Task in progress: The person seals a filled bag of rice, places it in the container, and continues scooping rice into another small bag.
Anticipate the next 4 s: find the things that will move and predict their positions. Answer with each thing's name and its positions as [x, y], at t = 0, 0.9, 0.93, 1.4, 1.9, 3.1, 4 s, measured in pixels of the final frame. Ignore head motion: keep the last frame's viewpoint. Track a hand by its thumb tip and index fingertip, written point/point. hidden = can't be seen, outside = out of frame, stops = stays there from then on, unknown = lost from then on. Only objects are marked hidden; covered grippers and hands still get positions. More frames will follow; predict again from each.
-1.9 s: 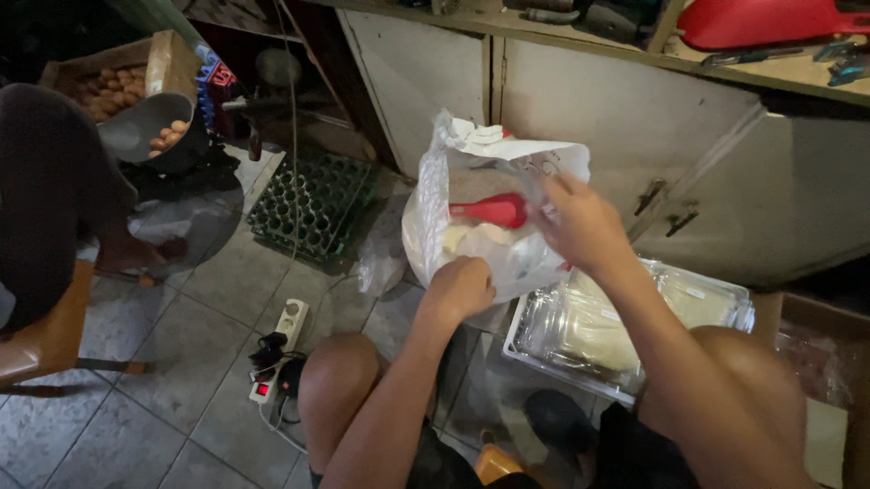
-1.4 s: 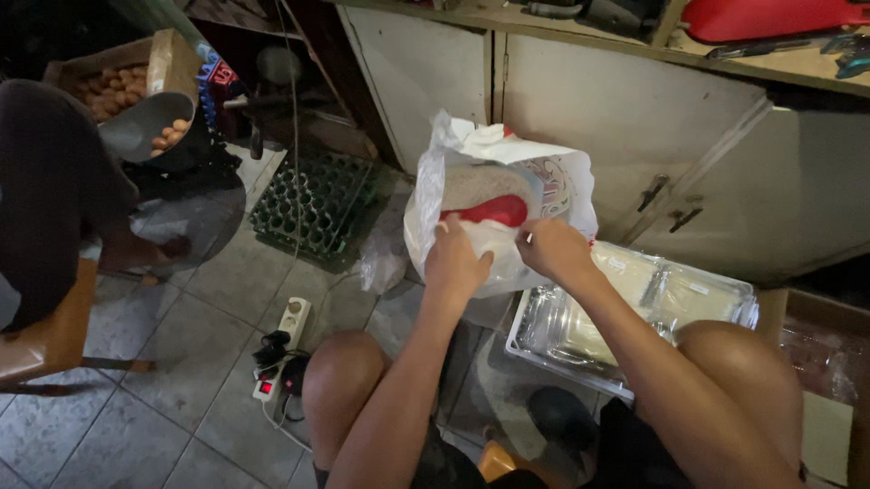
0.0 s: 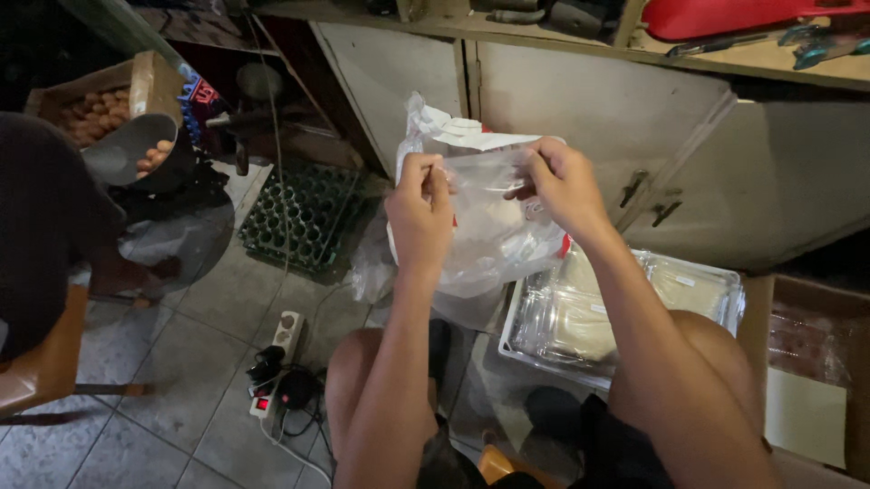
small clear plastic bag: [487, 211] [492, 199] [489, 198] [464, 209] [480, 199] [494, 259] [494, 258]
left hand: [438, 172]/[443, 166] [493, 195]/[483, 207] [489, 191]/[481, 206] [463, 165]/[463, 175] [465, 188]/[464, 195] [468, 269]/[466, 268] [465, 264]/[474, 257]
right hand: [527, 151]/[515, 164] [558, 137]/[542, 130] [556, 136]/[536, 130] [485, 243]/[482, 217] [483, 228]/[491, 197] [533, 244]/[522, 241] [523, 244]/[505, 247]

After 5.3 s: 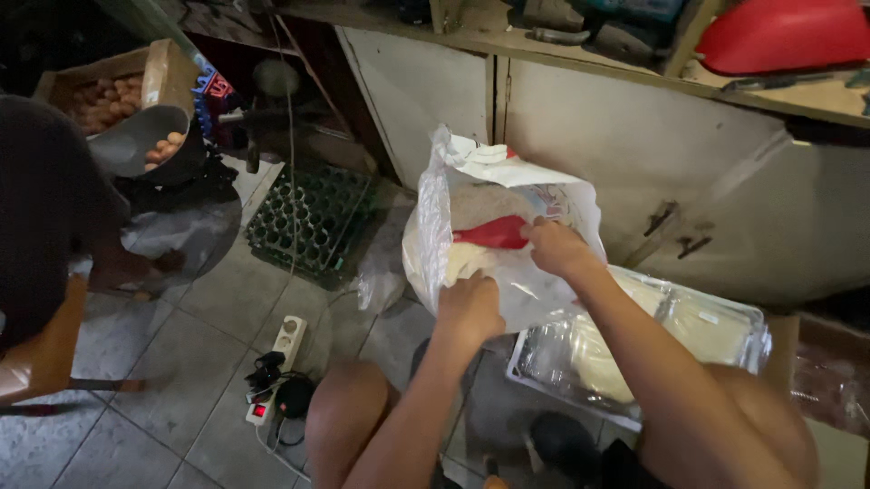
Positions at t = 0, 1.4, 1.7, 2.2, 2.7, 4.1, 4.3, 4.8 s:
red plastic scoop: [499, 234] [492, 244] [493, 244] [490, 245] [500, 241] [539, 242] stops
left hand: [498, 320]/[489, 303] [504, 307]/[491, 280] [509, 313]/[495, 277] [506, 310]/[495, 282] [504, 306]/[495, 284] [504, 316]/[493, 300] [505, 313]/[492, 296] [501, 317]/[487, 290]
right hand: [535, 251]/[527, 238] [522, 241]/[506, 218] [523, 249]/[505, 226] [518, 250]/[508, 230] [506, 253]/[505, 240] [564, 233]/[569, 248] [570, 245]/[572, 252] [579, 249]/[585, 218]

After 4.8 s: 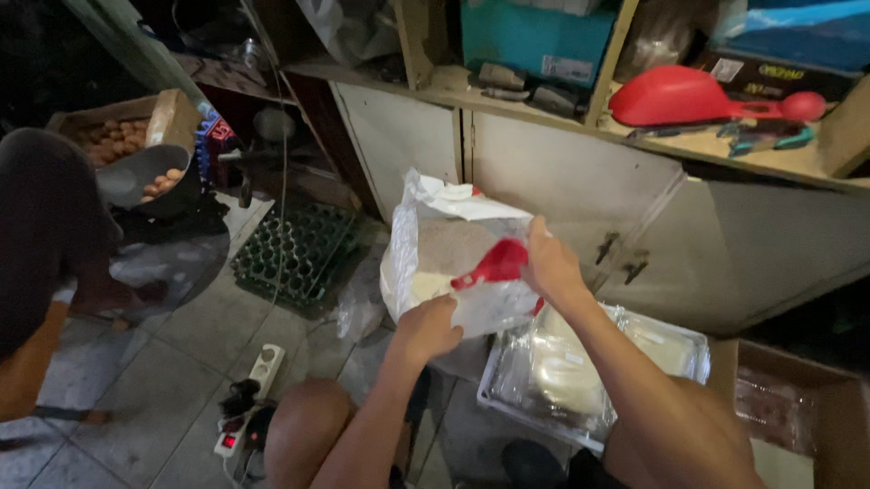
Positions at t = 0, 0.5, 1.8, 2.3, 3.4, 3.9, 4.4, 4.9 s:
red plastic scoop: [498, 265] [491, 249] [484, 256] [502, 240] [550, 259] [533, 253] [527, 247] [525, 230]
small clear plastic bag: [476, 304] [469, 297] [458, 294] [472, 295] [473, 286] [469, 286] [470, 284] [461, 286]
left hand: [463, 328]/[452, 305] [465, 341]/[460, 325] [464, 335]/[456, 329] [463, 301]/[450, 283] [448, 293]/[454, 239] [441, 282]/[449, 242] [440, 282]/[446, 241] [431, 306]/[445, 278]
right hand: [529, 267]/[534, 240] [522, 254]/[518, 247] [504, 268]/[497, 266] [527, 252]/[522, 254] [585, 261]/[578, 265] [567, 248]/[572, 250] [567, 245]/[557, 233] [563, 227]/[556, 208]

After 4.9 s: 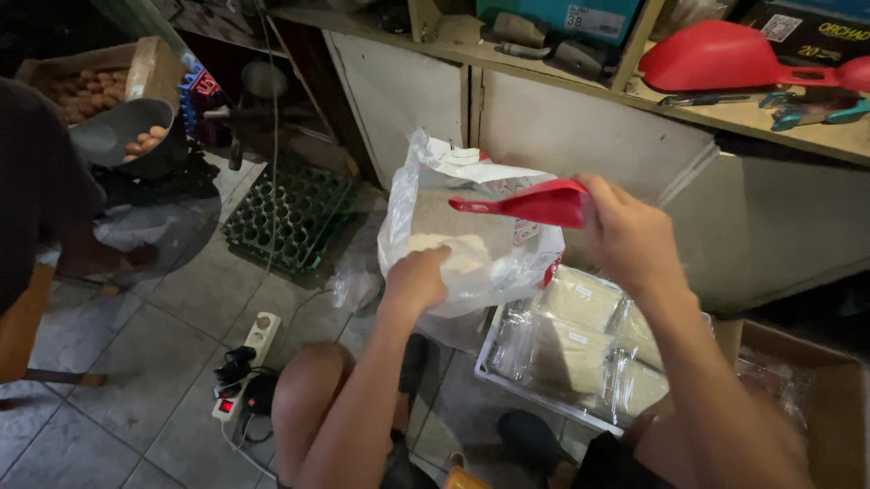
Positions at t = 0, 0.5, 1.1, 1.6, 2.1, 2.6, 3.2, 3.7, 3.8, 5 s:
red plastic scoop: [540, 205] [470, 219] [465, 245] [478, 238] [509, 219] [555, 217] [570, 243] [560, 234] [556, 234] [539, 204]
small clear plastic bag: [465, 261] [461, 269] [451, 274] [465, 266] [479, 271] [471, 260] [482, 267] [480, 263] [480, 263] [470, 274]
left hand: [432, 282]/[448, 252] [456, 311]/[463, 311] [459, 310]/[472, 299] [454, 303]/[470, 283] [447, 278]/[463, 245] [448, 271]/[454, 233] [471, 277]/[462, 219] [475, 290]/[464, 223] [477, 294]/[465, 222] [471, 322]/[463, 299]
right hand: [583, 202]/[577, 181] [503, 225]/[499, 218] [490, 244]/[488, 238] [503, 245]/[504, 245] [538, 228]/[533, 231] [594, 226]/[585, 225] [611, 245]/[610, 255] [599, 233]/[600, 242] [597, 233]/[596, 235] [575, 216]/[585, 200]

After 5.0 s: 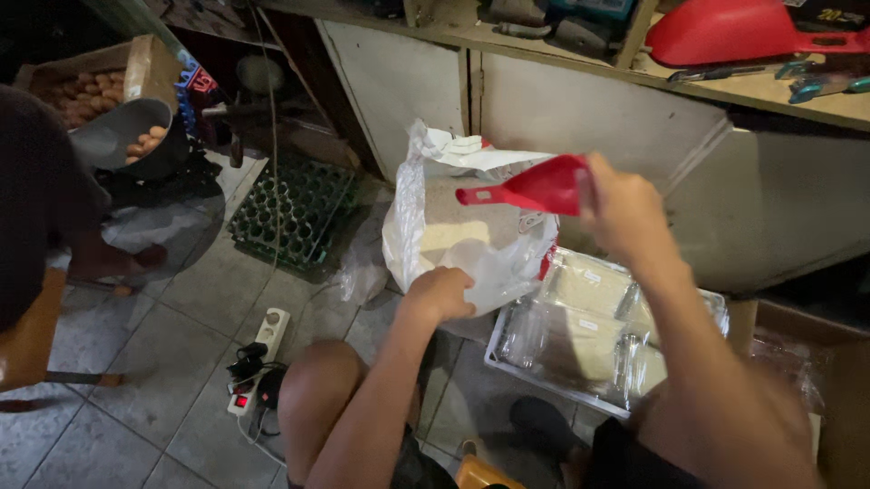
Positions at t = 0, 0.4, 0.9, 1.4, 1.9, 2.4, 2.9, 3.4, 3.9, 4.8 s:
red plastic scoop: [542, 187] [487, 199] [471, 233] [474, 238] [496, 219] [540, 203] [583, 208] [570, 222] [556, 222] [573, 211]
small clear plastic bag: [474, 262] [467, 260] [456, 267] [459, 267] [474, 260] [484, 257] [483, 249] stops
left hand: [476, 310]/[468, 287] [475, 309]/[469, 295] [475, 310]/[470, 305] [475, 308]/[473, 300] [476, 296]/[479, 257] [472, 267]/[471, 229] [477, 257]/[460, 211] [485, 274]/[468, 206] [486, 273]/[469, 207] [483, 265]/[467, 208]
right hand: [580, 198]/[590, 182] [520, 197]/[518, 186] [498, 235]/[496, 224] [497, 238]/[496, 243] [528, 222]/[523, 229] [578, 209]/[573, 210] [626, 212]/[622, 221] [613, 221]/[604, 209] [603, 225]/[601, 210] [623, 216]/[615, 192]

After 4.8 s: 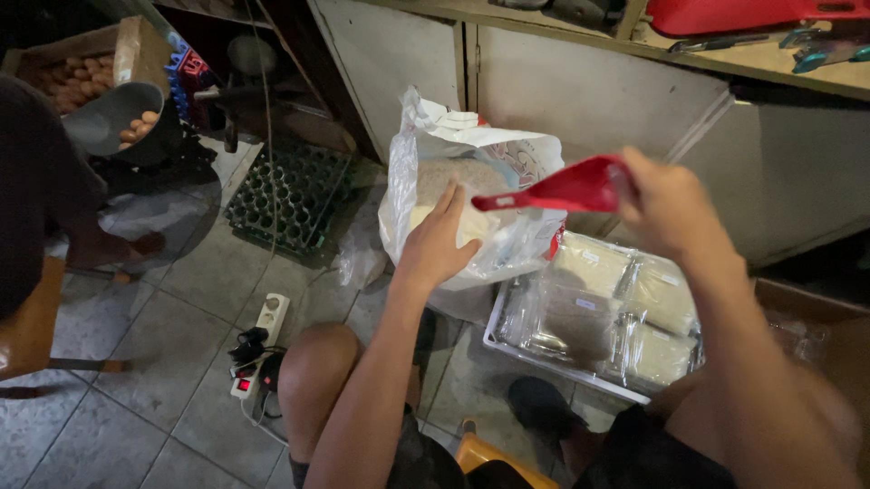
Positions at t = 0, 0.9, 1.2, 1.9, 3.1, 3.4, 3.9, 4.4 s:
red plastic scoop: [568, 189] [497, 188] [467, 201] [469, 223] [549, 184] [574, 195] [575, 219] [563, 214]
small clear plastic bag: [480, 228] [467, 243] [457, 242] [456, 251] [478, 231] stops
left hand: [478, 244]/[461, 187] [483, 289]/[470, 272] [477, 290]/[471, 280] [473, 292]/[475, 279] [470, 250]/[468, 201] [463, 250]/[458, 213] [469, 251]/[456, 199] [468, 256]/[458, 198]
right hand: [618, 192]/[611, 168] [527, 196]/[532, 185] [496, 204]/[493, 197] [490, 228]/[493, 226] [589, 199]/[581, 192] [624, 214]/[604, 207] [626, 226]/[604, 224] [609, 220]/[606, 209]

